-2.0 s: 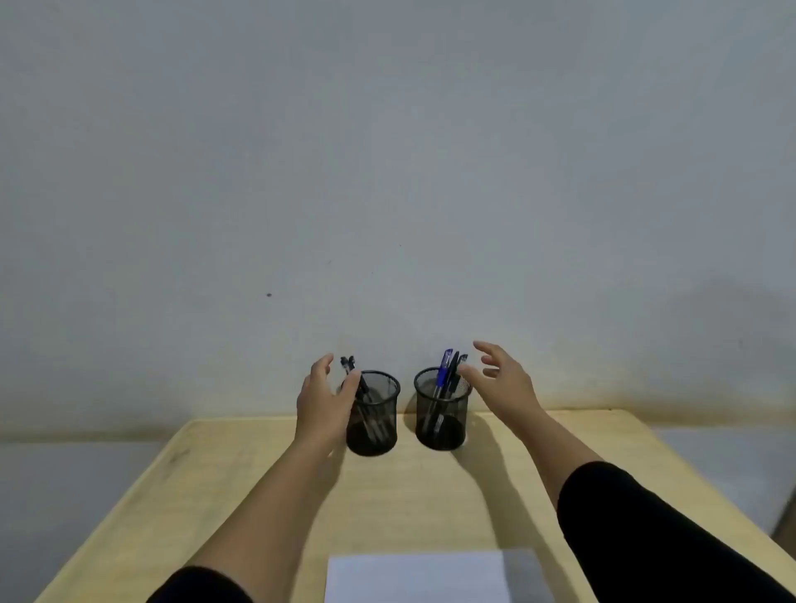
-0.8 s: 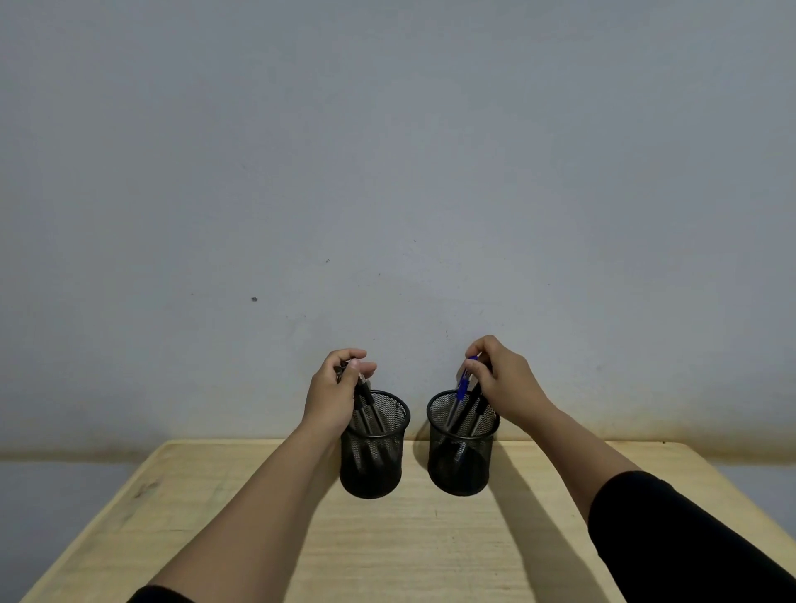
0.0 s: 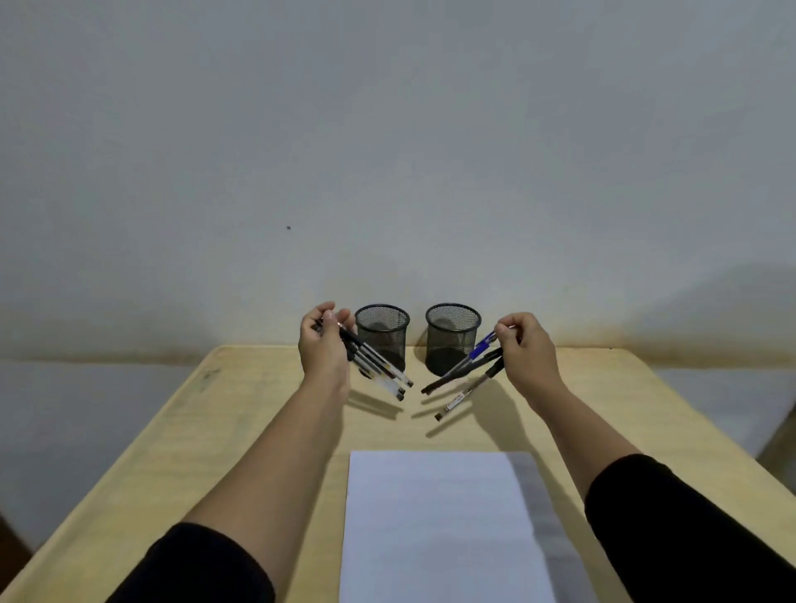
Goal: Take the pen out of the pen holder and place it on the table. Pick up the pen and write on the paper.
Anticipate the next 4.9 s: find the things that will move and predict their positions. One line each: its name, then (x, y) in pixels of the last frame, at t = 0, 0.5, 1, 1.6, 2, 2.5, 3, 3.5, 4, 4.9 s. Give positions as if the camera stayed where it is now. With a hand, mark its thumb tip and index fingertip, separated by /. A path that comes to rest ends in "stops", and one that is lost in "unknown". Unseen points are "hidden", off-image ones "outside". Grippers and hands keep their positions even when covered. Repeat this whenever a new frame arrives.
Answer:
clear gel pen with black grip: (367, 366) (389, 429) (384, 428) (376, 403) (423, 393) (466, 400) (427, 430) (401, 423) stops
clear gel pen with black grip: (371, 362) (390, 420) (376, 415) stops
clear gel pen with black grip: (374, 354) (391, 406) (385, 401) stops
smoky gel pen with black grip: (473, 387) (467, 422) (476, 419) stops
clear pen with blue grip: (468, 358) (455, 394) (445, 394) stops
solid black pen: (464, 370) (464, 414) stops
clear pen cap with black clip: hidden hidden hidden (330, 399) (363, 402) (322, 434) (322, 451) stops
left hand: (326, 313)/(335, 307) (357, 367)/(355, 375) (354, 377)/(359, 378) (338, 399)/(345, 397) (365, 396)/(379, 397) (323, 421)/(333, 431) (353, 478)/(353, 460) (354, 485)/(349, 459) stops
right hand: (500, 325)/(495, 323) (499, 373)/(500, 380) (433, 385)/(438, 386) (387, 402)/(389, 406) (394, 382)/(383, 392) (436, 387)/(418, 393) (396, 445)/(381, 443) (374, 435)/(366, 446) (374, 437)/(368, 452) (378, 435)/(371, 450)

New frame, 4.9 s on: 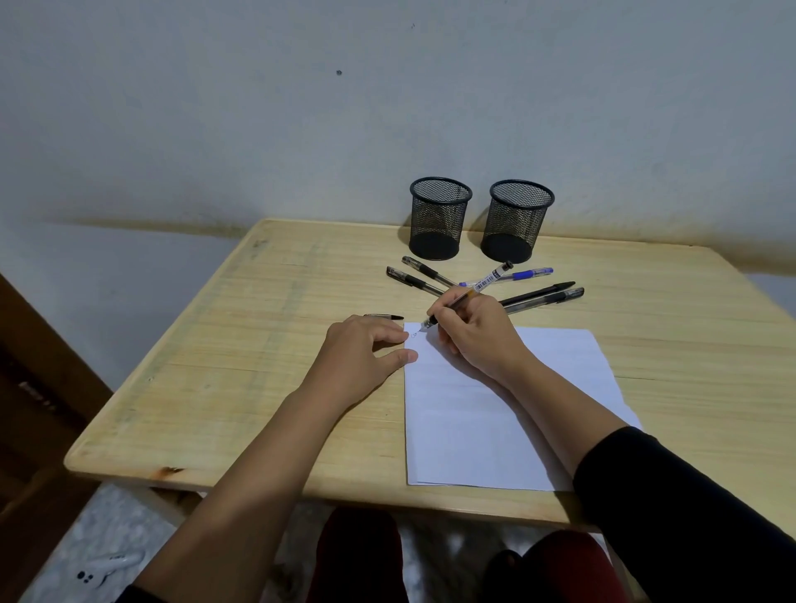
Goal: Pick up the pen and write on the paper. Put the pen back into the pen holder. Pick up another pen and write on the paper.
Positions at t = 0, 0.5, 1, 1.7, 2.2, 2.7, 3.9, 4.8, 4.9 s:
clear gel pen with black grip: (466, 297) (482, 288) (482, 246) (479, 270) (465, 173) (433, 170) (435, 202) stops
clear gel pen with black grip: (424, 286) (424, 286) (424, 286) (424, 286) (424, 286) (424, 286) (443, 244) (572, 261) (547, 272)
clear pen cap with black clip: (384, 316) (383, 316) (408, 259) (418, 272) (439, 122) (418, 130) (417, 168) stops
clear pen cap with black clip: (396, 274) (396, 274) (396, 274) (396, 274) (396, 274) (396, 274) (391, 247) (355, 265) (372, 287)
left hand: (415, 351)/(408, 330) (384, 319)/(387, 304) (400, 260)/(412, 258) (405, 271)/(422, 270) (442, 124)/(450, 90) (434, 184)/(413, 171) (399, 254)/(404, 248) (353, 270)/(361, 263) (372, 292)/(379, 283)
right hand: (438, 307)/(431, 320) (452, 291)/(439, 304) (460, 242)/(467, 251) (465, 265)/(467, 242) (460, 175)/(460, 169) (427, 166)/(432, 163) (448, 234)/(447, 235) (532, 244)/(517, 254) (504, 258)/(490, 258)

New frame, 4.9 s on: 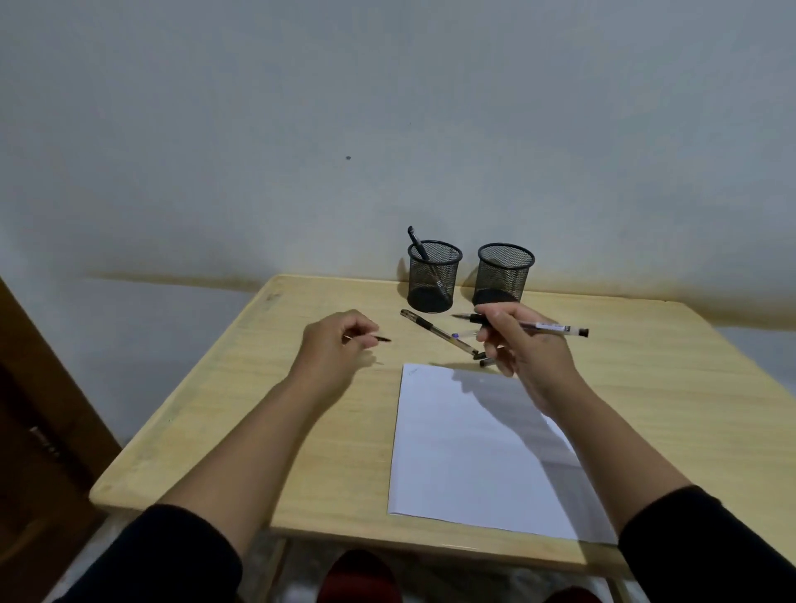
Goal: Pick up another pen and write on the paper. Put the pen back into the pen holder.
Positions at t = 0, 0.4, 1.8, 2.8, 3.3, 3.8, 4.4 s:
clear gel pen with black grip: (522, 326) (473, 330) (463, 346) (481, 295) (480, 291) (448, 297) (459, 222)
clear pen cap with black clip: (372, 337) hidden (384, 356) (391, 314) (417, 302) (401, 288) (439, 194)
left hand: (371, 342)/(378, 334) (400, 371)/(397, 350) (419, 399)/(410, 377) (394, 317)/(398, 308) (427, 307)/(432, 297) (410, 289)/(421, 285) (428, 204)/(426, 181)
right hand: (485, 313)/(473, 313) (439, 341)/(436, 347) (438, 357)/(431, 365) (457, 293)/(462, 299) (451, 289)/(460, 293) (477, 285)/(496, 245) (457, 223)/(452, 210)

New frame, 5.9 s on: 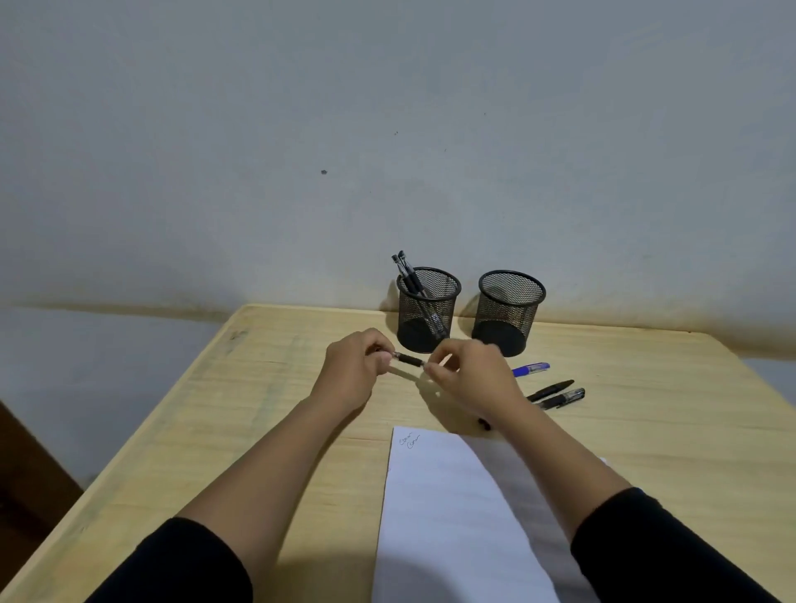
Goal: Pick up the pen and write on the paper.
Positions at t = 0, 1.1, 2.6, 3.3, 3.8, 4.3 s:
clear gel pen with black grip: (429, 366) (508, 422) (479, 413) (483, 414) (498, 395) (484, 357)
clear pen cap with black clip: (386, 354) (366, 425) (366, 424) (366, 424) (366, 390) (398, 363)
left hand: (383, 354)/(392, 356) (367, 427)/(370, 403) (417, 468)/(405, 432) (417, 468)/(405, 434) (364, 393)/(373, 391) (401, 361)/(408, 352)
right hand: (425, 361)/(427, 366) (456, 421)/(451, 419) (446, 422)/(437, 434) (446, 419)/(440, 432) (467, 383)/(445, 382) (454, 348)/(462, 361)

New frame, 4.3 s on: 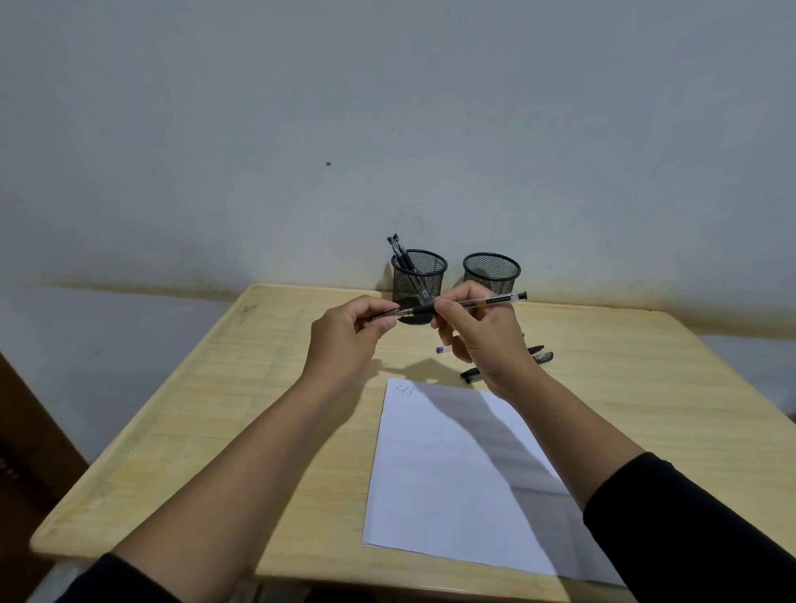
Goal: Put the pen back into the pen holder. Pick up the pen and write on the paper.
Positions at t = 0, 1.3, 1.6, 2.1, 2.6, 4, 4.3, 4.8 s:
clear gel pen with black grip: (459, 305) (450, 222) (425, 217) (427, 269) stops
smoky gel pen with black grip: (520, 364) (520, 364) (520, 364) (520, 364) (520, 364) (544, 320) (523, 347) (520, 354)
clear pen cap with black clip: (391, 315) (437, 178) (423, 180) (427, 238) stops
smoky pen cap with black clip: (545, 357) hidden hidden hidden hidden (482, 331) (458, 339) (362, 378)
left hand: (393, 315)/(399, 309) (405, 232)/(396, 218) (415, 266)/(404, 263) (415, 264)/(404, 273) (449, 294)/(431, 282) (488, 334)/(495, 327) (457, 341)/(470, 335) (364, 381)/(372, 379)
right hand: (436, 302)/(442, 309) (441, 217)/(441, 213) (419, 214)/(425, 211) (430, 241)/(431, 237) (491, 292)/(489, 283) (513, 311)/(523, 318) (478, 332)/(477, 347) (474, 345)/(460, 351)

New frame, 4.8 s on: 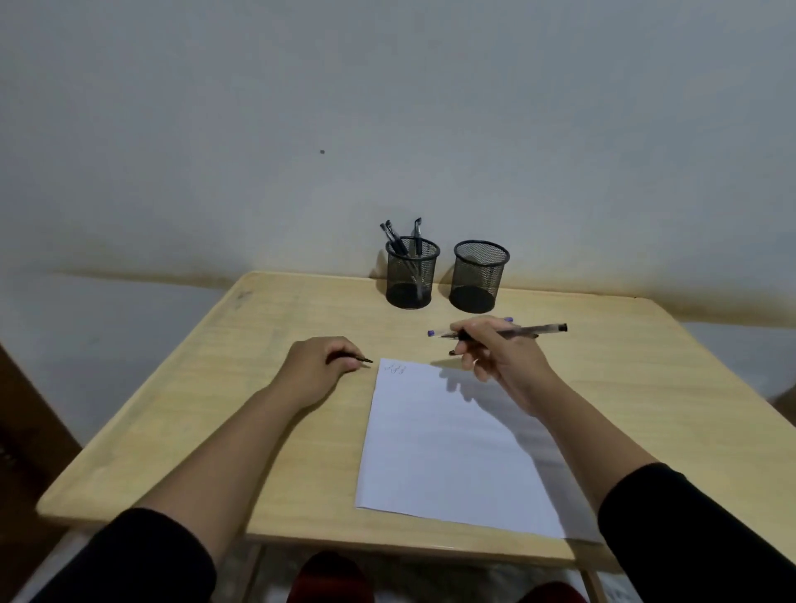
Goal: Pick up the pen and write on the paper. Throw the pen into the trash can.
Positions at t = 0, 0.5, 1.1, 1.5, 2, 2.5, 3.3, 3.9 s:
smoky gel pen with black grip: (506, 332) (461, 335) (456, 346) (457, 342) (458, 339) (470, 305) (484, 293) (443, 300)
smoky pen cap with black clip: (356, 358) (360, 349) (360, 349) (360, 349) (360, 349) (372, 316) (417, 302) (402, 264)
left hand: (358, 361)/(366, 359) (400, 383)/(397, 359) (400, 388)/(395, 362) (400, 388)/(395, 362) (399, 385)/(393, 360) (369, 321)/(374, 317) (419, 301)/(430, 295) (408, 264)/(403, 253)
right hand: (463, 324)/(450, 331) (428, 356)/(420, 360) (427, 363)/(418, 373) (427, 359)/(418, 367) (428, 353)/(420, 363) (442, 306)/(444, 307) (450, 292)/(459, 299) (455, 288)/(455, 258)

